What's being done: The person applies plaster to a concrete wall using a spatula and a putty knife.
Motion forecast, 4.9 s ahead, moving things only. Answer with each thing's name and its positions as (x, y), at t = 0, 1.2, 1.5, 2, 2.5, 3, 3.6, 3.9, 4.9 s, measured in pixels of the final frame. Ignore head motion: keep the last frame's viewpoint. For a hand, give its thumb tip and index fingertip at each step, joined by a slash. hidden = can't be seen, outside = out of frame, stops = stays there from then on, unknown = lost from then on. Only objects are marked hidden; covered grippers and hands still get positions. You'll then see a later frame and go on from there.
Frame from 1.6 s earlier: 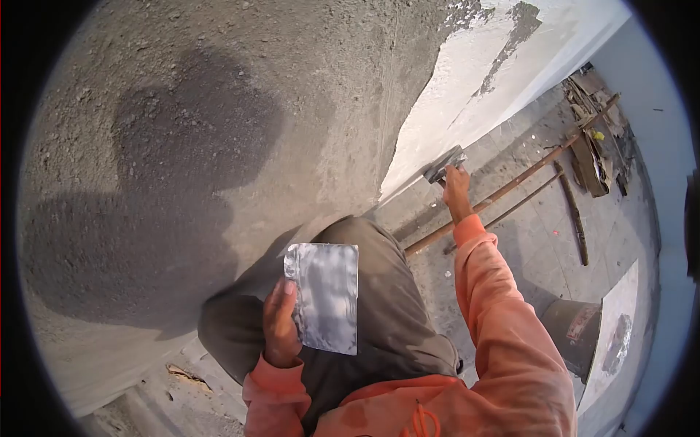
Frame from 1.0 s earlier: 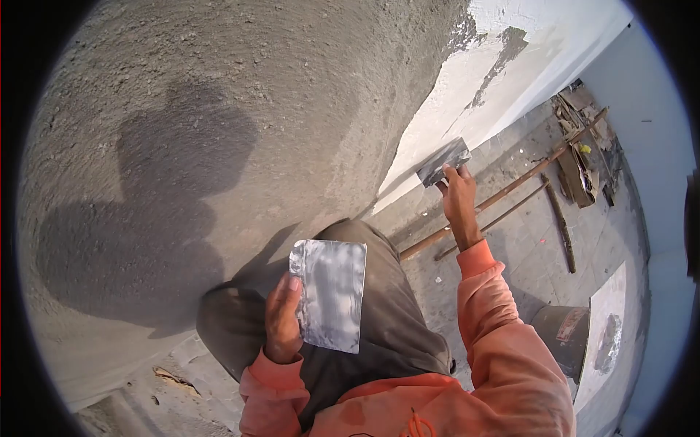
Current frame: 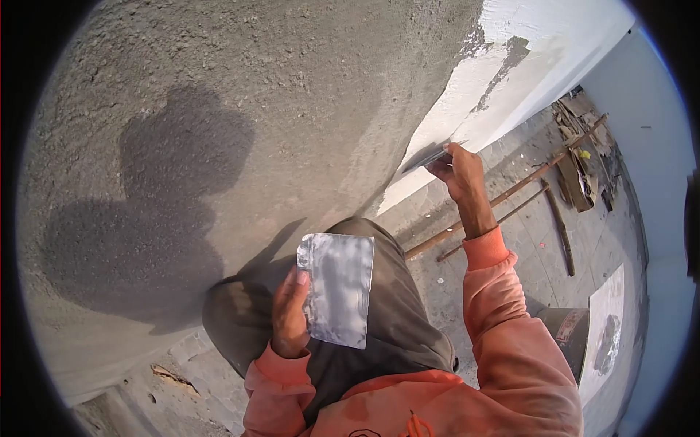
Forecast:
plaster-smeared rectangular steel blade: (435, 157) (411, 185) (413, 188) (424, 204) (408, 193) (436, 155) (493, 163) (451, 186) (508, 84)
right hand: (448, 147)/(438, 149) (405, 191)/(410, 192) (411, 198)/(414, 200) (418, 212)/(422, 206) (418, 186)/(410, 183) (452, 139)/(443, 144) (508, 162)/(499, 155) (455, 176)/(449, 176) (529, 68)/(518, 74)

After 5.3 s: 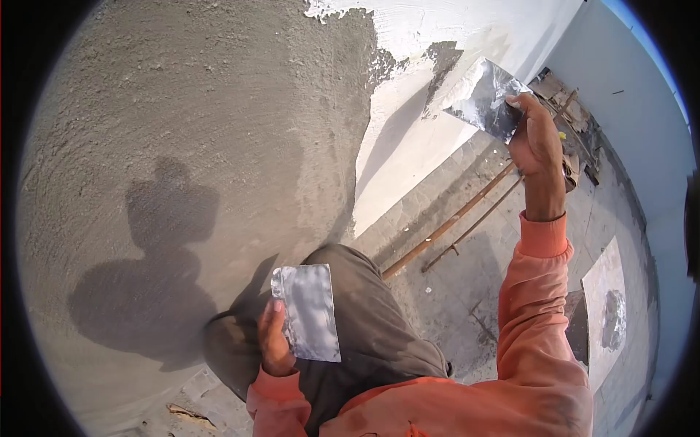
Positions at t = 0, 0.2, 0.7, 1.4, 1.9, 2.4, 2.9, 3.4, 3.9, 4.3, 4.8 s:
steel putty blade with a rounded corner: (307, 311) (308, 311) (307, 310) (306, 316) (303, 318) (305, 316) (304, 317) (303, 318) (311, 311) (337, 253) (343, 261)
plaster-smeared rectangular steel blade: (489, 101) (452, 176) (427, 184) (430, 153) (439, 105) (423, 199) (399, 180) (413, 101) (465, 98) (373, 326) (377, 307)
left hand: (277, 304)/(292, 289) (278, 302)/(292, 289) (279, 301)/(290, 289) (276, 306)/(291, 291) (271, 309)/(288, 295) (272, 309)/(287, 292) (270, 309)/(288, 293) (269, 309)/(289, 293) (271, 301)/(294, 283) (321, 260)/(350, 247) (321, 266)/(342, 253)
right hand: (507, 97)/(499, 95) (459, 170)/(456, 168) (426, 180)/(427, 177) (438, 147)/(435, 145) (456, 91)/(449, 94) (423, 193)/(420, 189) (409, 172)/(403, 170) (422, 76)/(418, 86) (518, 101)/(491, 83) (399, 355)/(361, 341) (406, 327)/(369, 324)

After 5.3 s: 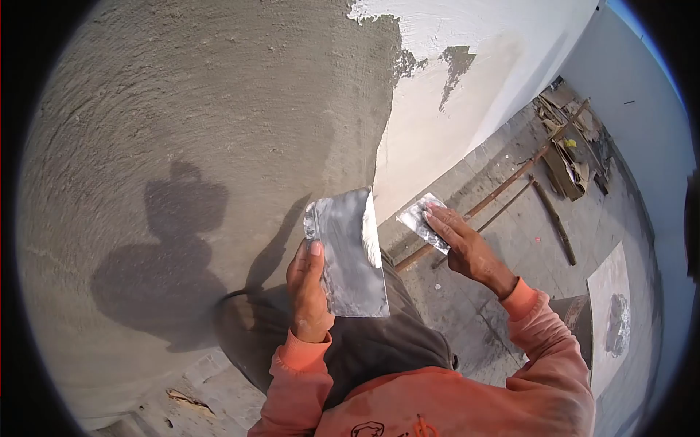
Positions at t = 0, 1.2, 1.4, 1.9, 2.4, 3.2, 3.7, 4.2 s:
steel putty blade with a rounded corner: (348, 255) (313, 275) (314, 274) (313, 277) (311, 278) (314, 279) stops
plaster-smeared rectangular steel blade: (428, 222) (387, 218) (383, 215) (388, 194) (385, 167) (408, 78) (434, 186) (412, 213)
left hand: (316, 244)/(333, 227) (284, 265)/(297, 250) (283, 265)/(296, 249) (282, 267)/(298, 248) (282, 269)/(299, 249) (284, 269)/(301, 250) stops
right hand: (449, 240)/(430, 218) (395, 209)/(389, 206) (391, 207)/(384, 203) (400, 185)/(390, 183) (408, 149)/(396, 153) (437, 46)/(428, 55) (451, 182)/(444, 177) (411, 206)/(407, 205)

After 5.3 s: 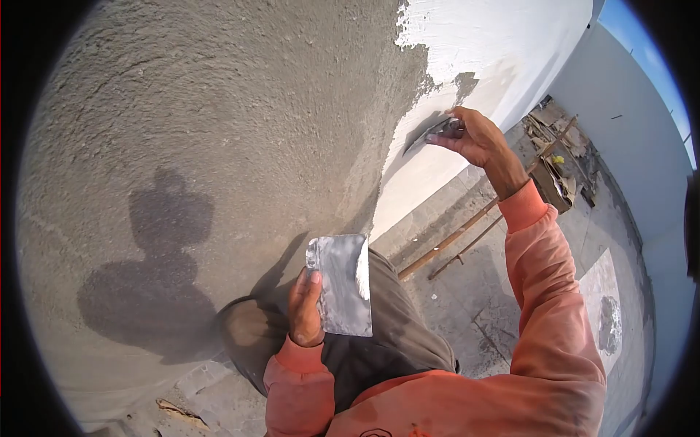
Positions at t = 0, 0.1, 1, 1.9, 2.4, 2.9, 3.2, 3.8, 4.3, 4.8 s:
steel putty blade with a rounded corner: (341, 284) (342, 284) (392, 208) (399, 232) (408, 257) (395, 236) (403, 236) (406, 208) (425, 241) (409, 254)
plaster-smeared rectangular steel blade: (436, 132) (442, 115) (434, 251) (483, 210) (441, 227) (479, 218) (439, 234) (465, 262) (451, 247) (451, 223)
left hand: (315, 274)/(328, 257) (315, 274)/(328, 257) (397, 241)/(406, 224) (382, 220)/(394, 223) (399, 237)/(413, 247) (378, 223)/(391, 233) (393, 229)/(403, 223) (394, 224)/(383, 206) (427, 256)/(419, 248) (408, 272)/(402, 267)
right hand: (450, 111)/(445, 117) (460, 92)/(455, 98) (458, 280)/(439, 257) (496, 189)/(480, 191) (449, 200)/(435, 212) (485, 242)/(483, 215) (442, 256)/(439, 238) (475, 271)/(468, 267) (463, 246)/(453, 253) (471, 212)/(460, 209)

